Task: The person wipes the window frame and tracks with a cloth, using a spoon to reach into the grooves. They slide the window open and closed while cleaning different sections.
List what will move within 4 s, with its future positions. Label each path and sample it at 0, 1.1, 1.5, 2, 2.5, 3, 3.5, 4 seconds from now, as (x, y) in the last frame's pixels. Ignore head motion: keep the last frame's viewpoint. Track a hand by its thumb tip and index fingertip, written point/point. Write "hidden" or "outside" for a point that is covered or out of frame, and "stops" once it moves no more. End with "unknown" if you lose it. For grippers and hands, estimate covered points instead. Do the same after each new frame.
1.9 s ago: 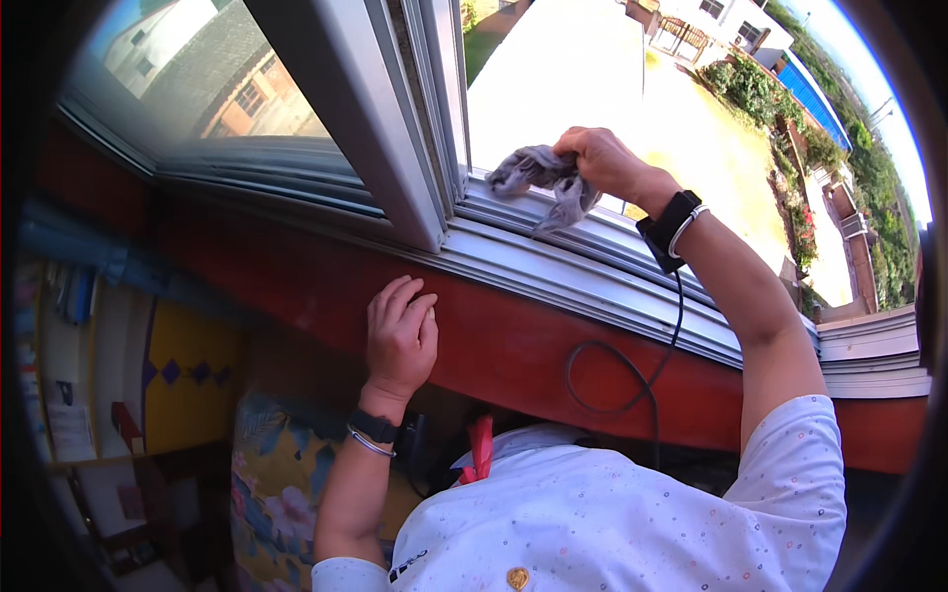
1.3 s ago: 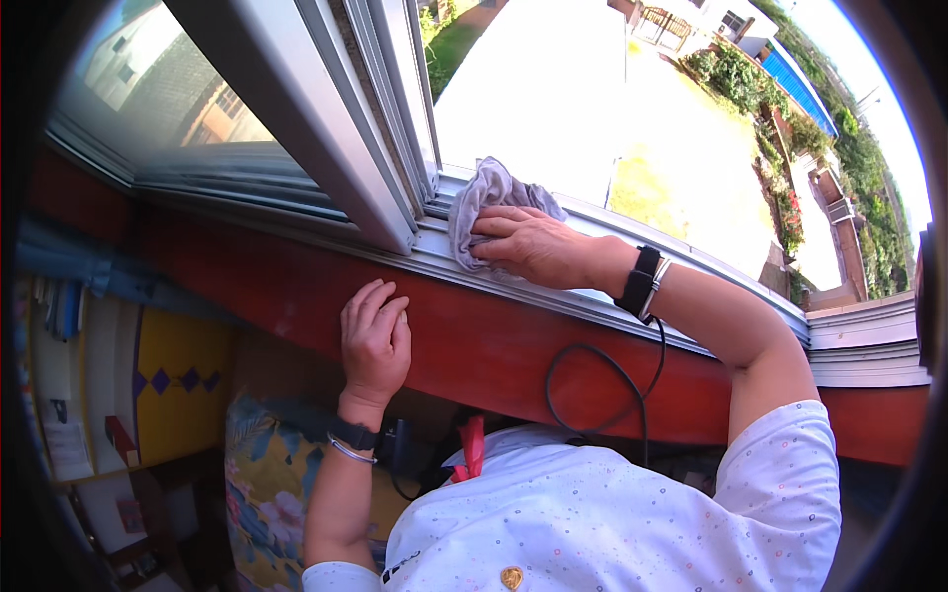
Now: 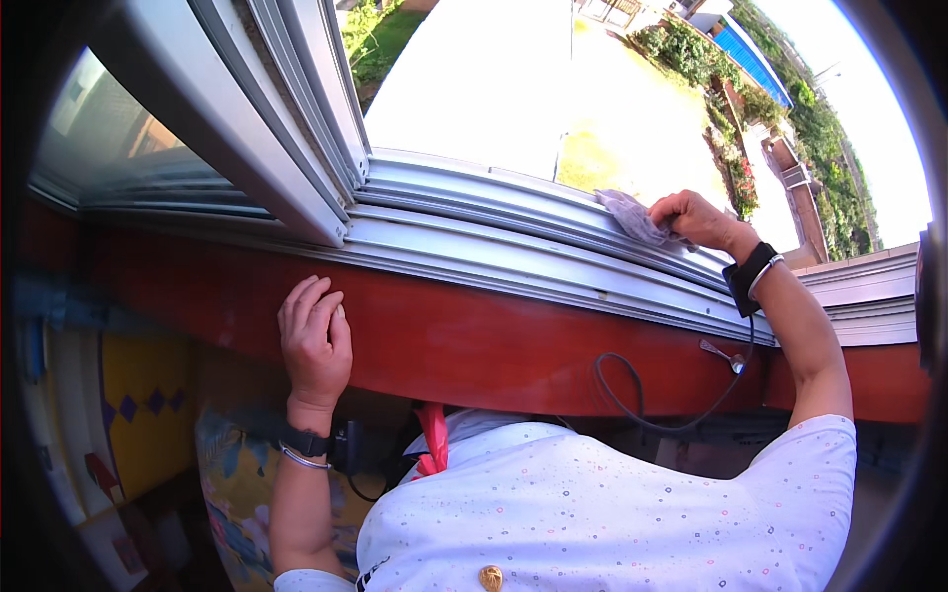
gray cleaning cloth: (634, 218) (623, 142) (483, 190) (714, 187) (507, 222) (648, 263) (676, 242) (504, 181)
right hand: (672, 225)/(648, 223) (643, 163)/(609, 150) (509, 216)/(479, 219) (722, 182)/(708, 175) (490, 281)/(466, 268) (666, 303)/(645, 299) (677, 252)/(664, 238) (488, 211)/(469, 187)

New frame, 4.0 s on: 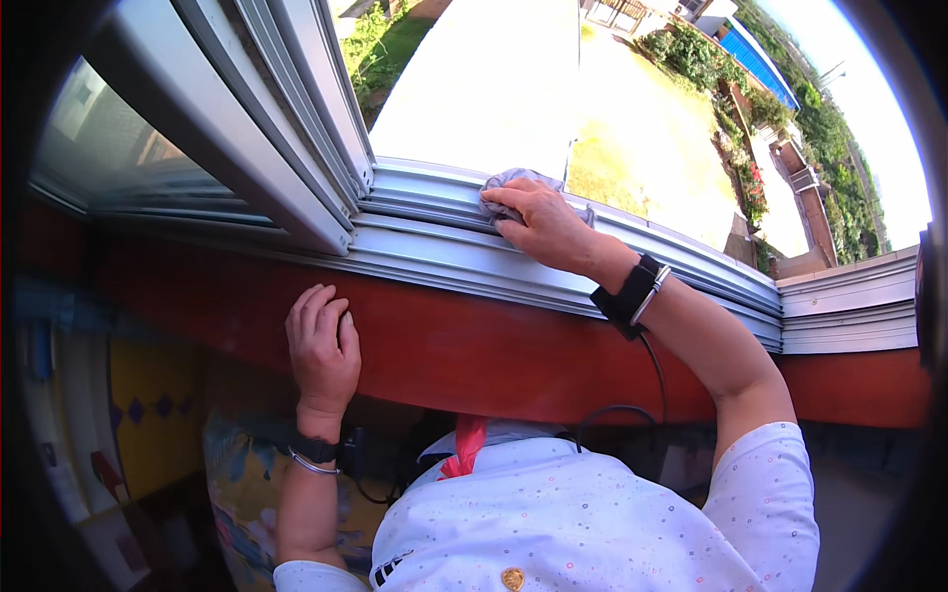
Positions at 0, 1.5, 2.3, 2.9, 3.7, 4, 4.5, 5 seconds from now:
gray cleaning cloth: (518, 189) (531, 332) (503, 352) (611, 387) (746, 366) (733, 357) (687, 346) (655, 356)
metal spoon: (730, 365) (730, 365) (730, 365) (735, 365) (608, 328) (514, 316) (436, 307) (417, 308)
left hand: (343, 311)/(342, 299) (356, 324)/(360, 309) (339, 309)/(340, 288) (712, 359)/(720, 347) (578, 331)/(580, 322) (479, 326)/(489, 310) (407, 309)/(417, 299) (397, 316)/(398, 304)
right hand: (503, 219)/(483, 195) (597, 340)/(595, 302) (492, 398)/(480, 364) (610, 394)/(609, 381) (737, 365)/(759, 346) (722, 367)/(735, 345) (666, 369)/(680, 340) (644, 382)/(642, 369)

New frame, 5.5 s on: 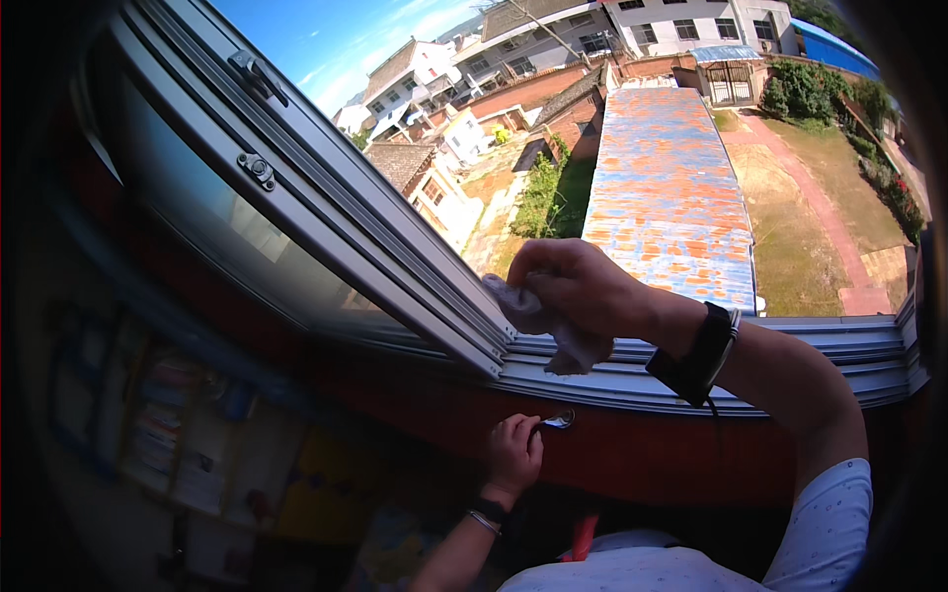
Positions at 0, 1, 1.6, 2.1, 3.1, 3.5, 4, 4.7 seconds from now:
gray cleaning cloth: (548, 321) (377, 285) (351, 256) (324, 224) (307, 196) (362, 247) (501, 360) (562, 299)
right hand: (527, 276)/(512, 283) (395, 282)/(378, 264) (368, 242)/(352, 231) (342, 219)/(325, 203) (270, 144)/(253, 135) (371, 242)/(346, 227) (499, 346)/(481, 335) (539, 265)/(534, 266)

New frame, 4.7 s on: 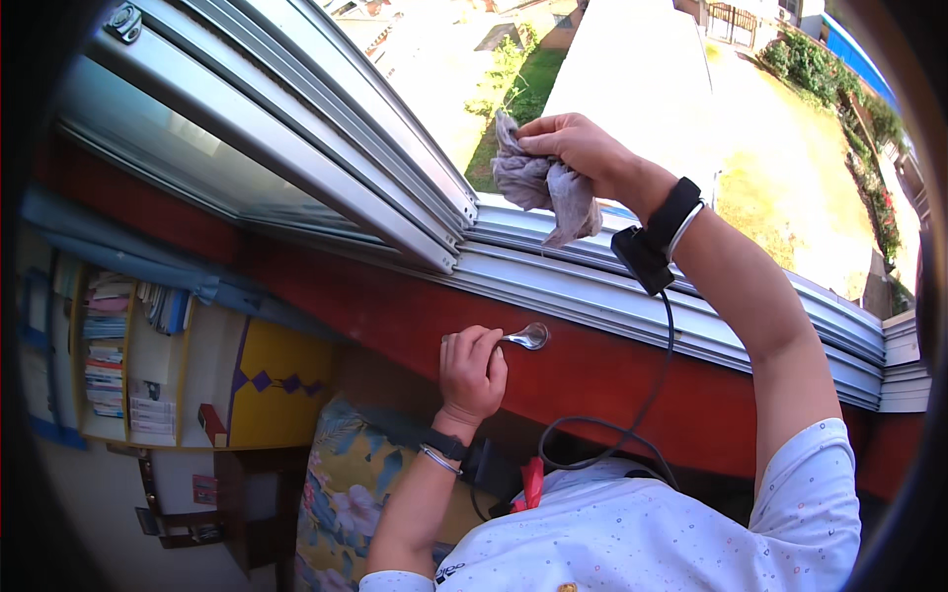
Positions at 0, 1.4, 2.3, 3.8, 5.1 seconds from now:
gray cleaning cloth: (542, 184) (484, 253) (488, 258) (804, 367) (853, 389)
metal spoon: (515, 337) (518, 338) (520, 336) (515, 328) (503, 321)
left hand: (497, 348)/(499, 328) (506, 343)/(506, 327) (510, 339)/(508, 324) (491, 333)/(494, 316) (478, 328)/(480, 313)
right hand: (519, 137)/(510, 137) (487, 233)/(468, 232) (493, 256)/(474, 251) (823, 377)/(818, 352) (853, 412)/(858, 384)

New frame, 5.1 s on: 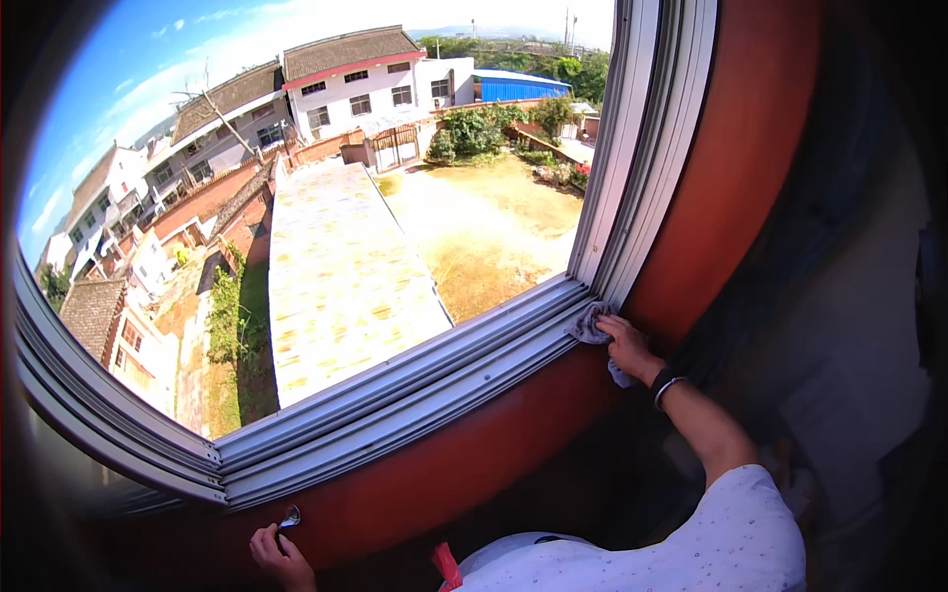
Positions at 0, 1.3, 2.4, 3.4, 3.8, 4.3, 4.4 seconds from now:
gray cleaning cloth: (595, 329) (572, 384) (578, 387) (582, 384) (578, 389) (561, 388) (558, 388)
sliding window panel with gray metal frame: (93, 367) (73, 338) (85, 339) (124, 338) (87, 285) (56, 192) (64, 177)
left hand: (280, 539)/(272, 527) (169, 399)/(169, 397) (145, 387)/(150, 395) (173, 399)/(159, 395) (185, 385)/(170, 395) (193, 381)/(180, 392) (202, 376)/(189, 387)
right hand: (614, 337)/(596, 321) (587, 391)/(573, 383) (591, 391)/(577, 383) (593, 389)/(581, 381) (589, 394)/(578, 387) (570, 393)/(568, 386) (566, 394)/(563, 388)

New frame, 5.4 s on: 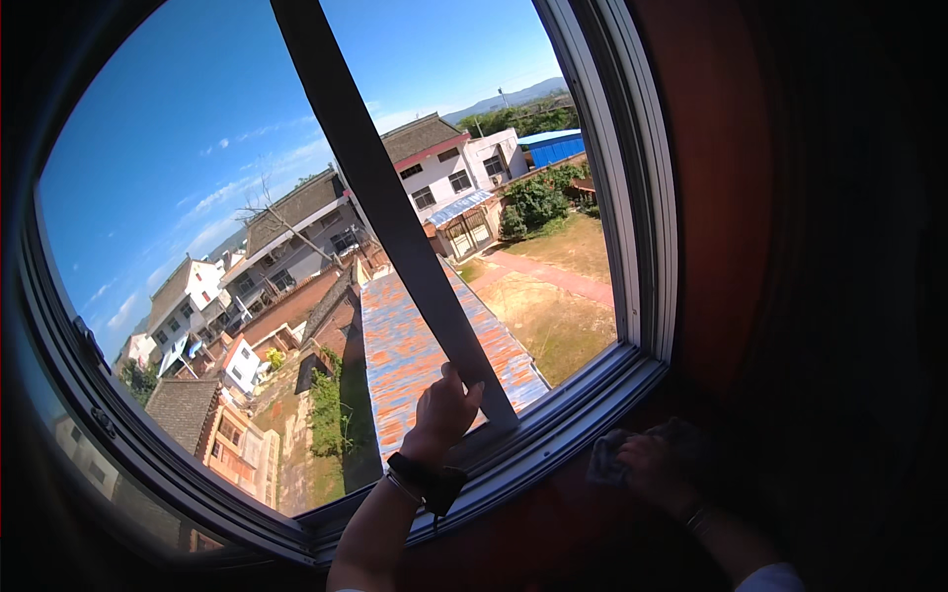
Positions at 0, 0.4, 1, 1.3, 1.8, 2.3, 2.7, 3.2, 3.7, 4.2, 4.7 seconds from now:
gray cleaning cloth: (619, 456) (625, 457) (624, 458) (624, 458) (607, 461) (588, 467) (576, 468) (582, 470) (574, 463) (557, 464) (553, 476)
sliding window panel with gray metal frame: (385, 207) (471, 183) (548, 207) (566, 212) (560, 204) (526, 147) (518, 136) (525, 191) (509, 192) (477, 138) (482, 139)
left hand: (482, 384)/(457, 373) (545, 348)/(517, 333) (592, 311)/(565, 299) (599, 305)/(577, 292) (591, 299)/(574, 288) (588, 319)/(572, 312) (580, 316)/(567, 310) (574, 314)/(557, 310) (562, 307)/(547, 302) (555, 321)/(537, 313) (553, 328)/(541, 317)
right hand: (631, 462)/(624, 453) (629, 467)/(622, 457) (623, 469)/(614, 461) (619, 472)/(616, 465) (611, 474)/(605, 465) (596, 484)/(592, 475) (584, 473)/(581, 468) (581, 486)/(579, 476) (574, 484)/(571, 474) (566, 480)/(563, 475) (561, 478)/(560, 473)

